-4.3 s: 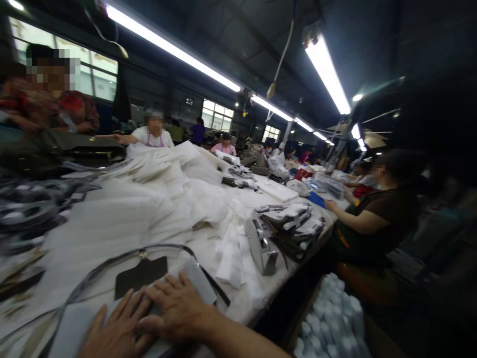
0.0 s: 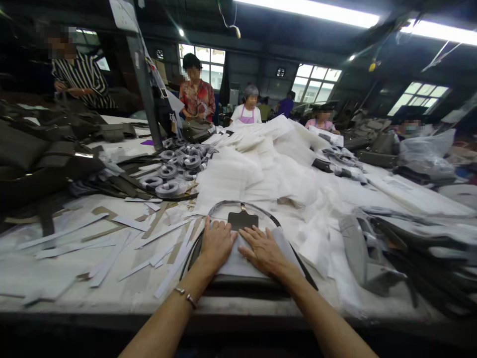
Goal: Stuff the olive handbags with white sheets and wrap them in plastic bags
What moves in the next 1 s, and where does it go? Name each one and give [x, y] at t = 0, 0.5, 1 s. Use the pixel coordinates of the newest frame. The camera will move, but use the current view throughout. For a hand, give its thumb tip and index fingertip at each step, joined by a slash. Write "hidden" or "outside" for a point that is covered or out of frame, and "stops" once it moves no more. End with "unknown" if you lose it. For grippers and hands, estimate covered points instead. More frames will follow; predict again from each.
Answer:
left hand: [235, 232]/[230, 229] [244, 273]/[253, 247] [250, 283]/[255, 260]
right hand: [239, 248]/[239, 231] [244, 249]/[240, 232] [250, 235]/[248, 222]

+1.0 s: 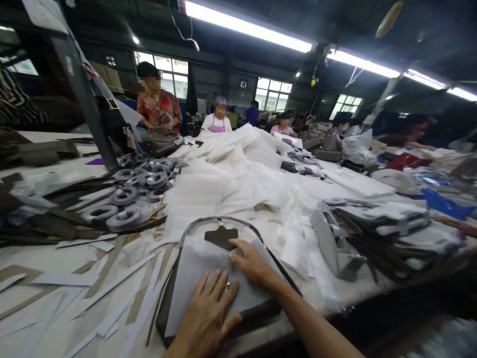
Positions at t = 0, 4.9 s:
right hand: [230, 256]/[227, 241] [242, 199]/[244, 204]

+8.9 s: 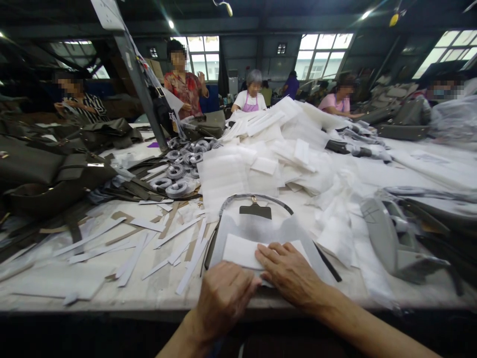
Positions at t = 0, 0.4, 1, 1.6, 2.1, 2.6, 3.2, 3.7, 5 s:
folded white foam strip: [261, 255] [259, 245] [260, 246] [260, 247] [263, 248] [265, 248] [262, 250] [263, 247] [328, 193]
left hand: [256, 271]/[254, 277] [254, 234]/[257, 236] [254, 229]/[253, 230] [254, 226]/[249, 229] [254, 225]/[249, 228] [248, 227]/[249, 230] [252, 231]/[256, 231] [250, 229]/[256, 228] [246, 230]/[254, 230]
right hand: [262, 271]/[257, 259] [264, 249]/[261, 253] [261, 232]/[260, 231] [262, 222]/[267, 230] [262, 220]/[270, 211] [273, 217]/[266, 227] [259, 231]/[261, 231] [263, 255]/[260, 254] [269, 248]/[255, 245]

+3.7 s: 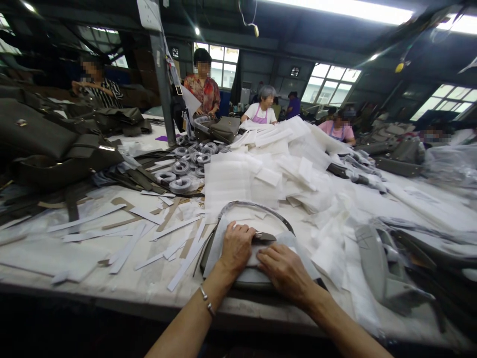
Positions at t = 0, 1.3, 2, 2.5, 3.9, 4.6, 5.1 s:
folded white foam strip: [257, 257] [327, 212] stops
left hand: [249, 236]/[254, 236] [244, 236]/[252, 238] [253, 247]/[260, 247] [254, 243]/[259, 243] [257, 275]/[266, 268] [258, 280]/[260, 273] unknown
right hand: [260, 262]/[257, 262] [267, 257]/[254, 252] [263, 257]/[258, 255] [259, 266]/[259, 256] [261, 265]/[263, 266] [260, 263]/[260, 265] [254, 268]/[256, 265]

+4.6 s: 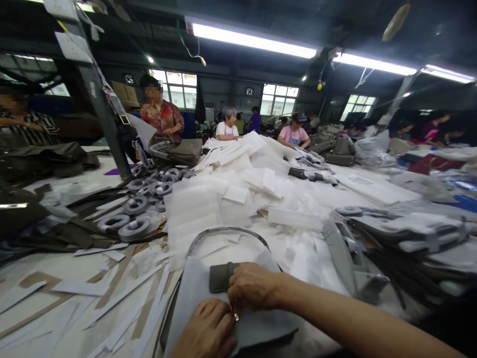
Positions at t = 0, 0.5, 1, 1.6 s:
folded white foam strip: [291, 218] [291, 218] [288, 218] [283, 238]
right hand: [237, 305]/[237, 308] [232, 313]/[235, 308] [291, 220]/[287, 213] [290, 235]/[288, 226]

